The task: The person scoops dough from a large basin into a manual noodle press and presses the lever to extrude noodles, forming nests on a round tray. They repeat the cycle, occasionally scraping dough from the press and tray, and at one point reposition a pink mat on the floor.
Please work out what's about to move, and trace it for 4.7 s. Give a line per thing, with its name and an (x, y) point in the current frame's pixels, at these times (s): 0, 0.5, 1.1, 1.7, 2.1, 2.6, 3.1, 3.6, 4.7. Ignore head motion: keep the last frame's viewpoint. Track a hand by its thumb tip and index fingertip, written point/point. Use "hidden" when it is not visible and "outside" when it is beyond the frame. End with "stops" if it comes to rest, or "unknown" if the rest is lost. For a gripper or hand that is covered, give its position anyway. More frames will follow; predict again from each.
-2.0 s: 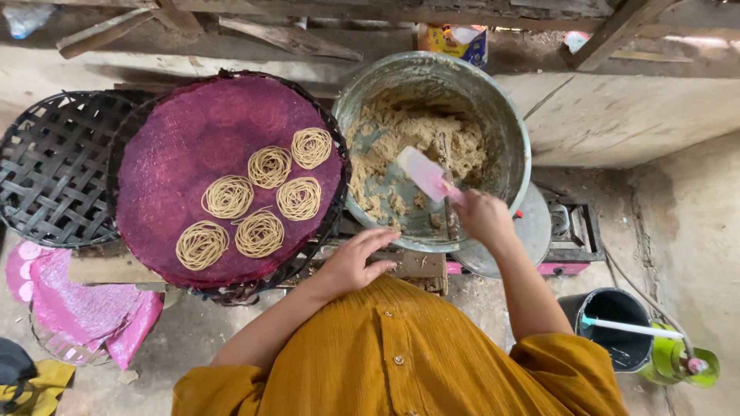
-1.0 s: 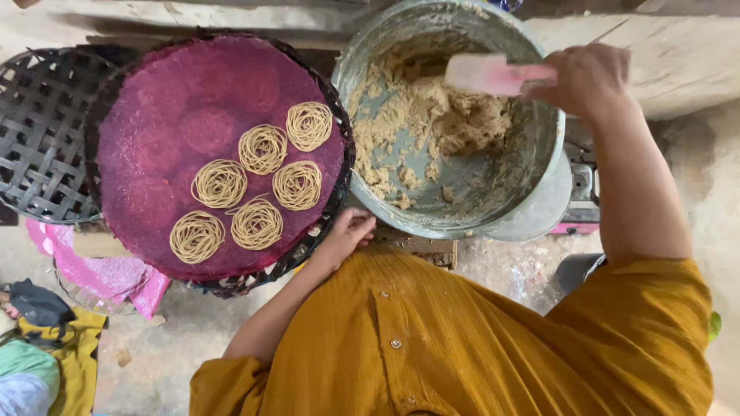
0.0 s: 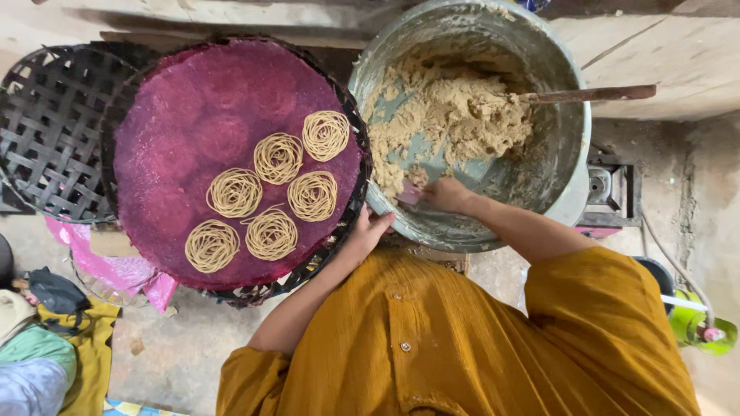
pink plastic spatula: (419, 195) (440, 103) (499, 169) (436, 123) (485, 99) (482, 187) (435, 95) (496, 168) (475, 92)
mass of beige dough: (462, 116) (480, 106) (478, 109) (480, 104) (476, 99) (479, 107) (484, 101) (480, 108) (476, 101)
left hand: (392, 213)/(384, 196) (392, 198)/(383, 179) (394, 197)/(385, 180) (398, 196)/(389, 179) (399, 193)/(393, 181) (400, 196)/(393, 180) (400, 192)/(390, 176) (397, 198)/(391, 184) (393, 195)/(387, 184)
right hand: (413, 197)/(416, 197) (438, 104)/(423, 113) (507, 168)/(509, 162) (424, 122)/(435, 120) (471, 91)/(471, 99) (485, 188)/(491, 189) (430, 94)/(421, 90) (500, 166)/(495, 160) (471, 90)/(459, 92)

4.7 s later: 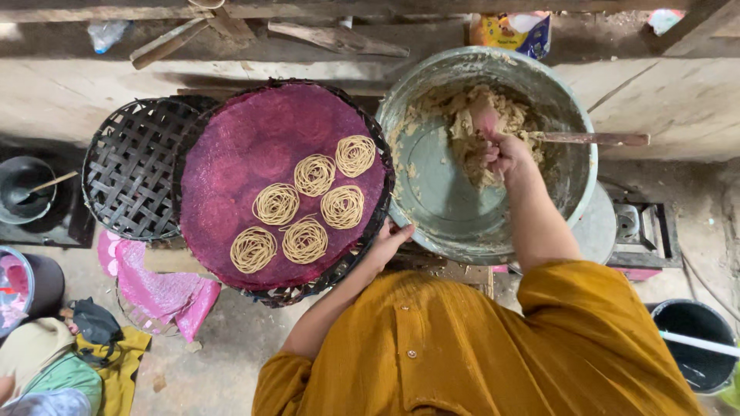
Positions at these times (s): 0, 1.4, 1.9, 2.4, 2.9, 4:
pink plastic spatula: (488, 129) (420, 180) (411, 164) (462, 172) (439, 144) (433, 173)
right hand: (485, 128)/(473, 130) (422, 187)/(416, 179) (405, 167)/(413, 163) (469, 173)/(461, 169) (433, 149)/(434, 141) (431, 159)/(427, 164)

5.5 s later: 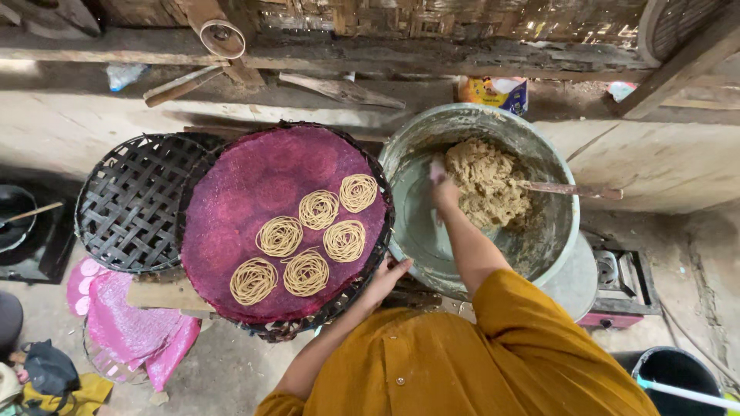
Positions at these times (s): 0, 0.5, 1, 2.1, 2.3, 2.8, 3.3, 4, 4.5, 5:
pink plastic spatula: (437, 177) (488, 217) (453, 187) (477, 248) (466, 216) (484, 230) (428, 281) (526, 197) (531, 159) (516, 165)
mass of beige dough: (486, 181) (491, 184) (494, 183) (488, 195) (487, 190) (488, 192) (488, 192) (487, 195) (494, 197) (494, 197)
left hand: (413, 256)/(410, 247) (417, 256)/(412, 252) (416, 254)/(410, 247) (409, 287)/(404, 273) (405, 289)/(401, 277) (398, 295)/(394, 283) (398, 295)/(394, 281) (406, 283)/(401, 270) (409, 276)/(406, 267) (414, 278)/(411, 267)
right hand: (427, 170)/(430, 171) (479, 220)/(473, 211) (447, 181)/(446, 176) (483, 255)/(480, 251) (465, 220)/(467, 215) (490, 239)/(481, 242) (433, 289)/(426, 286) (527, 206)/(521, 210) (542, 162)/(545, 165) (513, 167)/(502, 163)

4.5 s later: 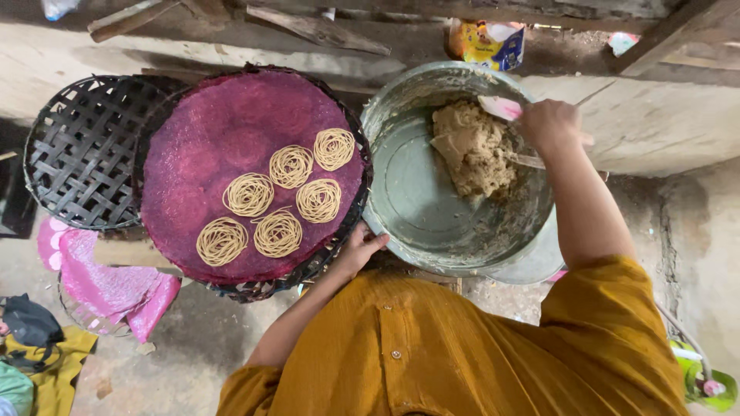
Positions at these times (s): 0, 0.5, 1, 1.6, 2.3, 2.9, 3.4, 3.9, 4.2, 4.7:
pink plastic spatula: (518, 114) (502, 121) (533, 121) stops
large grey-green basin: (459, 168) (459, 167) (464, 168) (464, 168) (464, 168) (464, 168) (464, 168) (464, 168) (453, 168) (483, 159)
wooden press handle with metal barrel: hidden hidden hidden (358, 257) (449, 188) (480, 161) (397, 128) (384, 131) (323, 136) (291, 124)
wooden press handle with white plunger: hidden hidden hidden (370, 249) (474, 179) (538, 131) (616, 197) (543, 189) (515, 172) (493, 150)
left hand: (387, 234)/(385, 225) (392, 236)/(390, 225) (328, 270)/(321, 267) (357, 267)/(352, 258) (411, 257)/(421, 206) (455, 149)/(457, 143) (411, 135)/(411, 128) (430, 152)/(430, 137) (368, 152)/(367, 136) (348, 138)/(342, 124)
right hand: (529, 119)/(532, 122) (499, 123)/(489, 118) (477, 202)/(482, 203) (380, 261)/(380, 230) (501, 254)/(478, 245) (514, 154)/(550, 120) (667, 172)/(723, 139) (592, 239)/(614, 224) (491, 261)/(516, 257) (546, 229)/(570, 198)

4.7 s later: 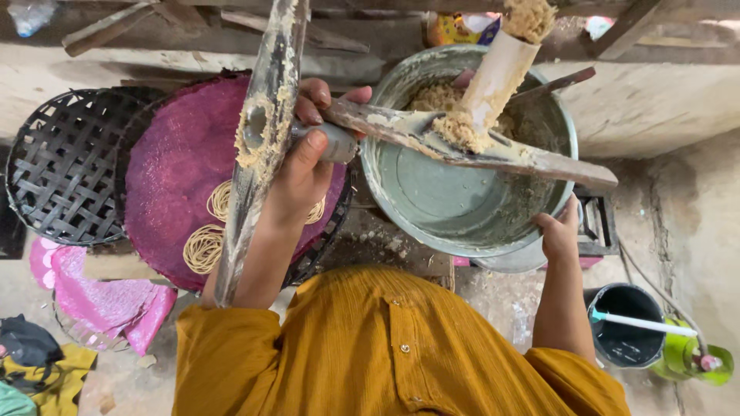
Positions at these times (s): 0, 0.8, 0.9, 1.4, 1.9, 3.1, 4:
flat wooden dough stick: (549, 87) (549, 87) (549, 87) (549, 87) (549, 87) (389, 178) (440, 162)
large grey-green basin: (467, 150) (444, 162) (443, 161) (448, 147) (435, 130) stops
wooden press handle with metal barrel: (262, 127) (267, 129) (259, 134) (255, 129) (263, 130) (269, 123) (268, 181)
wooden press handle with white plunger: (465, 141) (455, 123) (447, 121) (443, 113) (433, 105) (426, 118) (367, 215)
left hand: (320, 138)/(314, 124) (326, 132)/(315, 116) (320, 134)/(308, 119) (318, 127)/(311, 117) (321, 121)/(312, 110) (329, 120)/(321, 104) (310, 184)/(310, 161)
right hand: (534, 216)/(556, 184) (513, 122)/(537, 87) (528, 143)/(569, 113) (508, 218)/(529, 173) (475, 112)/(474, 87) (402, 180)/(410, 182) (459, 170)/(461, 165)

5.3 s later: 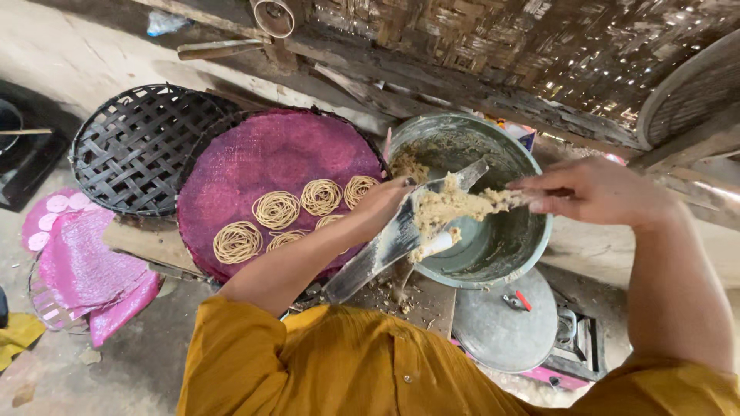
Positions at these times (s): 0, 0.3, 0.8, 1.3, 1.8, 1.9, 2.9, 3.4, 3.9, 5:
flat wooden dough stick: (526, 196) (593, 161) (590, 169) (558, 187) (535, 175) (533, 187) (516, 203) (574, 187) (588, 173) (498, 187)
wooden press handle with metal barrel: (416, 220) (418, 206) (412, 181) (418, 198) (467, 157) (467, 158) (445, 154) (464, 178) (439, 173) (428, 144)
wooden press handle with white plunger: (412, 254) (411, 250) (412, 236) (418, 248) (497, 190) (490, 183) (455, 202) (450, 209) (445, 215) (442, 194)
left hand: (410, 188)/(407, 177) (408, 181)/(410, 172) (401, 162)/(400, 165) (408, 178)/(410, 179) (443, 131)/(445, 118) (442, 131)/(437, 118) (430, 135)/(428, 124) (444, 168)/(453, 147) (425, 145)/(425, 134) (414, 130)/(418, 125)
right hand: (530, 210)/(513, 189) (504, 191)/(487, 166) (549, 168)/(564, 162) (474, 197)/(477, 195) (535, 183)/(541, 176) (525, 200)/(532, 192) (505, 211)/(517, 205) (563, 193)/(584, 189) (505, 180)/(501, 175) (503, 193)/(516, 186)

